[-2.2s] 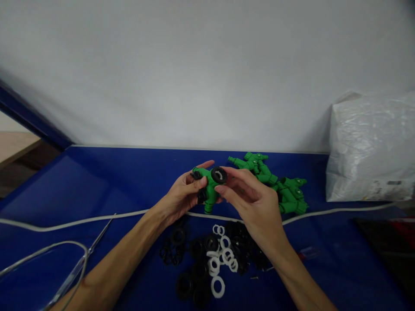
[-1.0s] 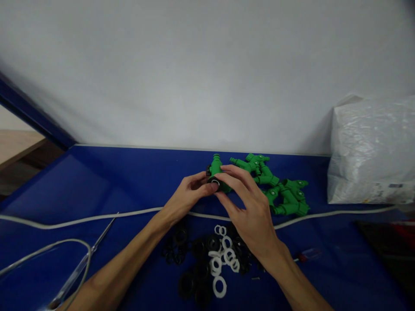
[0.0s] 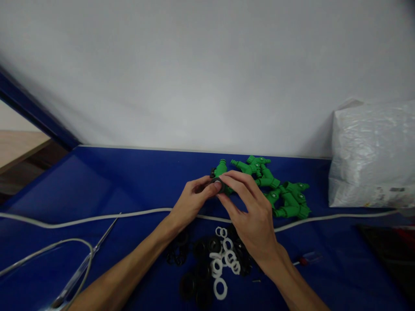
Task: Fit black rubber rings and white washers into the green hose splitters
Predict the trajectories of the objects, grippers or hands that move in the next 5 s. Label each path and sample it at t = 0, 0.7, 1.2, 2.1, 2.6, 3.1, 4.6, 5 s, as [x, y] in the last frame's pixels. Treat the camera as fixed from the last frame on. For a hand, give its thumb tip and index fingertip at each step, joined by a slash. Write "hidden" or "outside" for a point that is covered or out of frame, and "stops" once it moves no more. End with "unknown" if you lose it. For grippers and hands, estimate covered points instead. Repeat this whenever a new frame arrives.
green hose splitter with black collar: [221, 175] [225, 179] [227, 179] [225, 187] [221, 180] [220, 179] [158, 170] [150, 167]
left hand: [223, 184]/[228, 182] [220, 182]/[227, 189] [218, 183]/[226, 191] [213, 171]/[224, 187] [215, 171]/[221, 184] [214, 172]/[221, 182] [205, 192]/[211, 184] [204, 185]/[210, 189]
right hand: [222, 192]/[217, 180] [224, 191]/[219, 179] [225, 191]/[219, 179] [227, 186]/[234, 174] [229, 186]/[234, 183] [228, 182]/[237, 178] [160, 173]/[162, 170] [190, 175]/[188, 177]

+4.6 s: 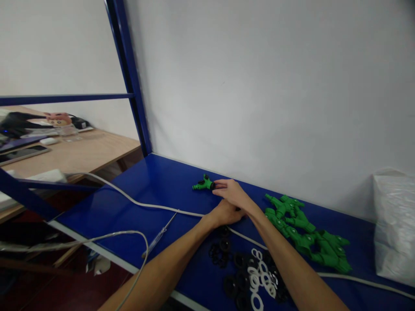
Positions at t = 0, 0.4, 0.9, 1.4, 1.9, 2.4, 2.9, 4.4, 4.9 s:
green hose splitter: hidden [265, 219] [265, 219] [267, 222] [265, 215] [244, 201] [242, 199] [253, 220] [251, 219]
small black valve knob: hidden hidden hidden hidden hidden hidden [269, 251] [279, 217] [271, 214]
left hand: [244, 212]/[248, 208] [246, 206]/[248, 211] [250, 204]/[249, 209] [263, 218]/[263, 220] [273, 220]/[269, 210] [256, 193]/[258, 196] [253, 191]/[255, 196] [269, 208]/[268, 214] [271, 209]/[266, 212]
right hand: [212, 186]/[211, 184] [242, 193]/[237, 195] [298, 206]/[292, 217] [276, 224]/[268, 207] [274, 219]/[278, 208] [268, 235]/[264, 230] [268, 258]/[263, 254] [283, 215]/[277, 212] [275, 220]/[270, 211]

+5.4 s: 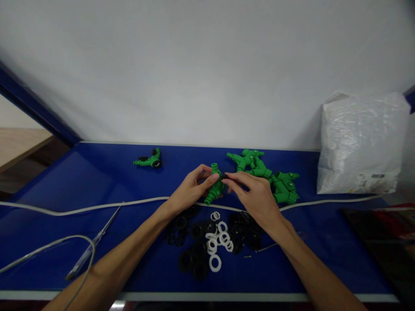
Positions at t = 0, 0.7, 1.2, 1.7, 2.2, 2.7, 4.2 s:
left hand: [221, 176]/[214, 178] [220, 177]/[214, 175] [220, 177]/[216, 175] [220, 177]/[216, 176] [223, 176]/[217, 176] [220, 178]/[217, 174] [220, 171]/[225, 174]
right hand: [225, 181]/[223, 179] [225, 180]/[226, 183] [225, 180]/[223, 180] [225, 180]/[224, 183] [226, 180]/[221, 177] [224, 181]/[229, 192] [228, 179]/[228, 172]

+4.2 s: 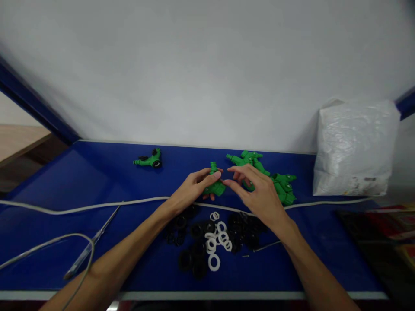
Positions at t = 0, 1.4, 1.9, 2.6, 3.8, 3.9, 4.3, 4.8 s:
small metal screw: [246, 257] [246, 257] [246, 255] [222, 180] [221, 178] [220, 178] [219, 177] [218, 175]
right hand: [227, 180]/[227, 173] [244, 243]/[230, 234] [262, 262]/[247, 255] [225, 183]/[223, 185] [220, 179]/[222, 179] stops

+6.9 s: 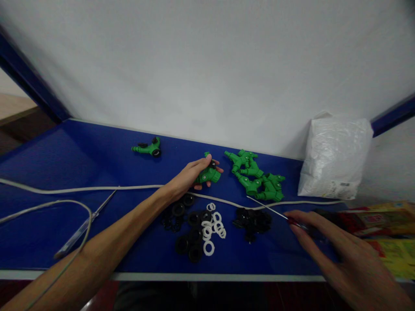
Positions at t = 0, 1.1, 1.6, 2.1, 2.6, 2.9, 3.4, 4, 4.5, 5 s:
red-handled screwdriver: [290, 221] [238, 172] [231, 168] [231, 168] [229, 167] [228, 166] [225, 166] [226, 162] [221, 160] [221, 160]
left hand: [214, 155]/[220, 165] [214, 157]/[218, 168] [214, 157]/[217, 170] [215, 157]/[216, 170] [214, 157]/[217, 170] [213, 157]/[216, 169] [214, 157]/[215, 169] [211, 154]/[212, 164] [210, 155]/[213, 163] [203, 160]/[206, 172]
right hand: [298, 235]/[288, 219] [241, 179]/[235, 168] [238, 172]/[235, 173] [237, 170]/[236, 174] [239, 167]/[235, 172] [249, 171]/[233, 169] [250, 171]/[227, 171] [250, 172]/[225, 167] [241, 176]/[221, 162] [226, 181]/[208, 160]

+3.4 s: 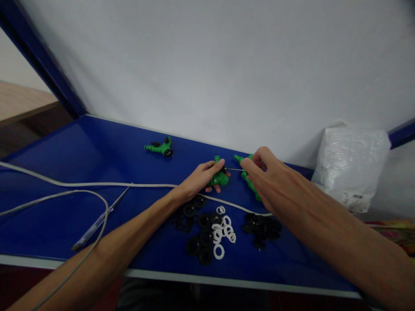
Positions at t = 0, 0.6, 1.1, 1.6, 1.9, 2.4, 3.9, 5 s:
red-handled screwdriver: [244, 170] [241, 166] [237, 164] [237, 164] stops
left hand: [228, 160]/[227, 172] [224, 157]/[224, 166] [223, 158]/[224, 165] [215, 162]/[218, 175] [216, 160]/[224, 168] stops
right hand: [269, 177]/[244, 176] [266, 178]/[241, 171] [256, 180]/[235, 166] [241, 185]/[224, 163] [242, 167]/[231, 156] [244, 165]/[236, 157] [246, 168]/[236, 160] [257, 177]/[234, 158]

